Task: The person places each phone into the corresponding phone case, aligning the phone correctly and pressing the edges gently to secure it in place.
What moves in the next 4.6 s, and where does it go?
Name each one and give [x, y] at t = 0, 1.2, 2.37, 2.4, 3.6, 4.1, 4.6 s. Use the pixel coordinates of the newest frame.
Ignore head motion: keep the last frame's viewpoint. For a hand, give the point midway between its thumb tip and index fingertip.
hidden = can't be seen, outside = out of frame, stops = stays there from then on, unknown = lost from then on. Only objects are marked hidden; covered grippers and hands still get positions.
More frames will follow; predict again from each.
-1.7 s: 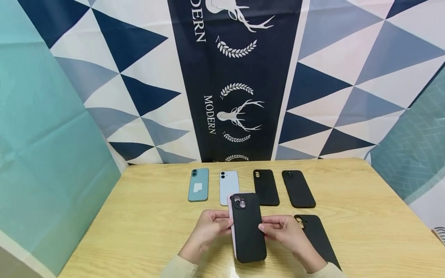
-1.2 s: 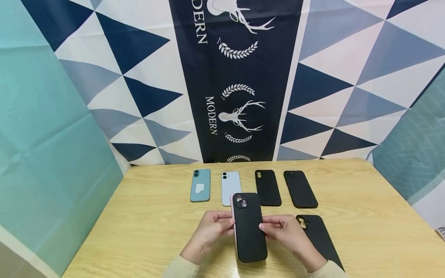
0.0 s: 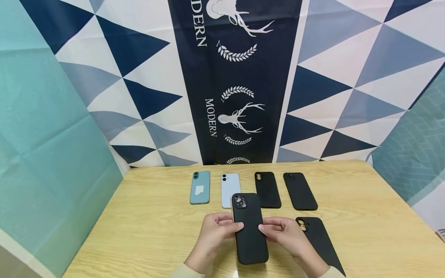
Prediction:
black phone case with diagonal camera holes: [250, 228] [246, 218] [246, 215] [245, 215] [249, 219] [249, 226] [247, 228]
left hand: [249, 220] [243, 213] [247, 235] [247, 235] [248, 239] [248, 238] [243, 215]
right hand: [267, 224] [263, 244] [263, 239] [263, 240] [261, 228] [260, 236] [259, 236]

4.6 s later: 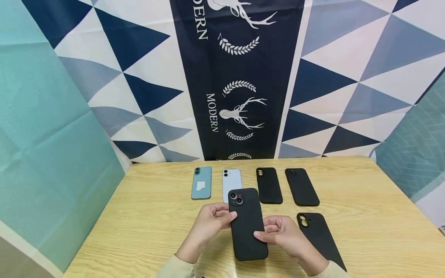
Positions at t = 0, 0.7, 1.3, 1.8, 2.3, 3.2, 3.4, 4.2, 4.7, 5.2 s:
black phone case with diagonal camera holes: [248, 224] [248, 226] [252, 235] [253, 235] [252, 234] [251, 235] [251, 236] [247, 234] [250, 238] [254, 229]
left hand: [244, 211] [244, 211] [250, 218] [250, 220] [249, 218] [247, 202] [246, 203] [241, 200] [243, 204] [251, 211]
right hand: [260, 232] [260, 227] [264, 201] [263, 201] [264, 200] [263, 201] [261, 203] [255, 228] [258, 236] [263, 225]

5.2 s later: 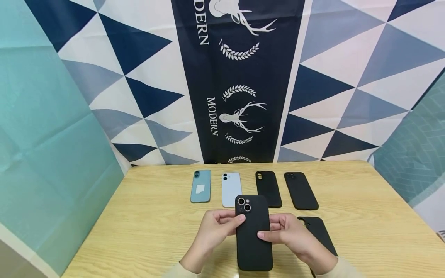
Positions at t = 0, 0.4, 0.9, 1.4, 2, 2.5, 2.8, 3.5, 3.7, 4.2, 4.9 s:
black phone case with diagonal camera holes: [254, 232] [253, 223] [253, 226] [250, 219] [247, 216] [253, 220] [253, 218] [261, 222] [263, 223] [268, 230] [273, 237]
left hand: [251, 214] [253, 225] [252, 230] [250, 223] [247, 221] [253, 223] [252, 221] [241, 208] [227, 195] [233, 192] [243, 191]
right hand: [262, 228] [261, 221] [261, 221] [264, 220] [266, 232] [270, 238] [269, 235] [276, 228] [280, 228] [283, 235] [285, 244]

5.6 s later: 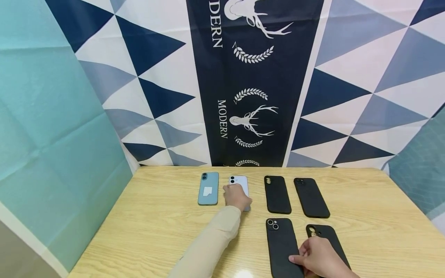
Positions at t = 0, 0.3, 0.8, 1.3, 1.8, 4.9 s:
black phone case with vertical camera cutout: [332, 244] [332, 244] [332, 244] [327, 253] [329, 254] [329, 246]
left hand: [253, 199] [253, 198] [250, 195] [248, 192] [245, 190] [239, 192]
right hand: [301, 259] [305, 257] [323, 240] [332, 260] [336, 264] [338, 239]

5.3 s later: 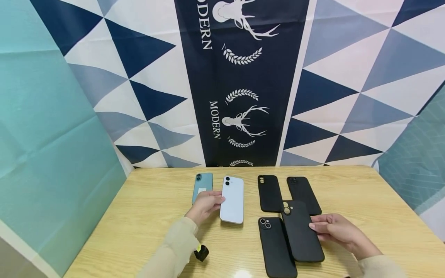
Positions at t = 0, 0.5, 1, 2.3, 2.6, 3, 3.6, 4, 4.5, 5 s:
pale blue-white phone: [232, 200] [233, 204] [234, 208] [240, 206] [239, 207] [238, 207] [242, 214] [243, 215] hidden hidden
black phone case with vertical camera cutout: [302, 231] [288, 219] [276, 215] [259, 207] [257, 207] [254, 207] [256, 211] [257, 212] [255, 212] [247, 201]
left hand: [231, 196] [232, 200] [233, 204] [242, 204] [244, 204] [246, 204] [249, 209] [252, 209] [252, 210] [243, 200]
right hand: [317, 224] [305, 212] [293, 210] [277, 203] [275, 202] [272, 202] [272, 204] [273, 205] [271, 205] [267, 216]

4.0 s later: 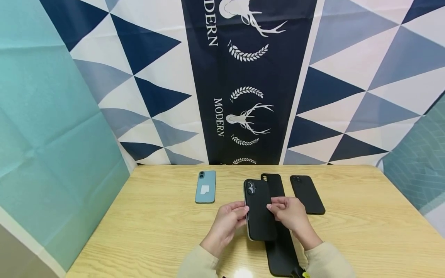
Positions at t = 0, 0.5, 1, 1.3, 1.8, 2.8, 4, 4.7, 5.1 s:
black phone case with vertical camera cutout: [261, 210] [259, 210] [251, 199] [252, 199] [257, 196] [259, 197] [258, 193] stops
left hand: [256, 207] [255, 208] [247, 198] [247, 198] [254, 202] [259, 216] [255, 212] stops
right hand: [276, 204] [275, 204] [271, 214] [272, 216] [276, 214] [278, 215] [277, 212] stops

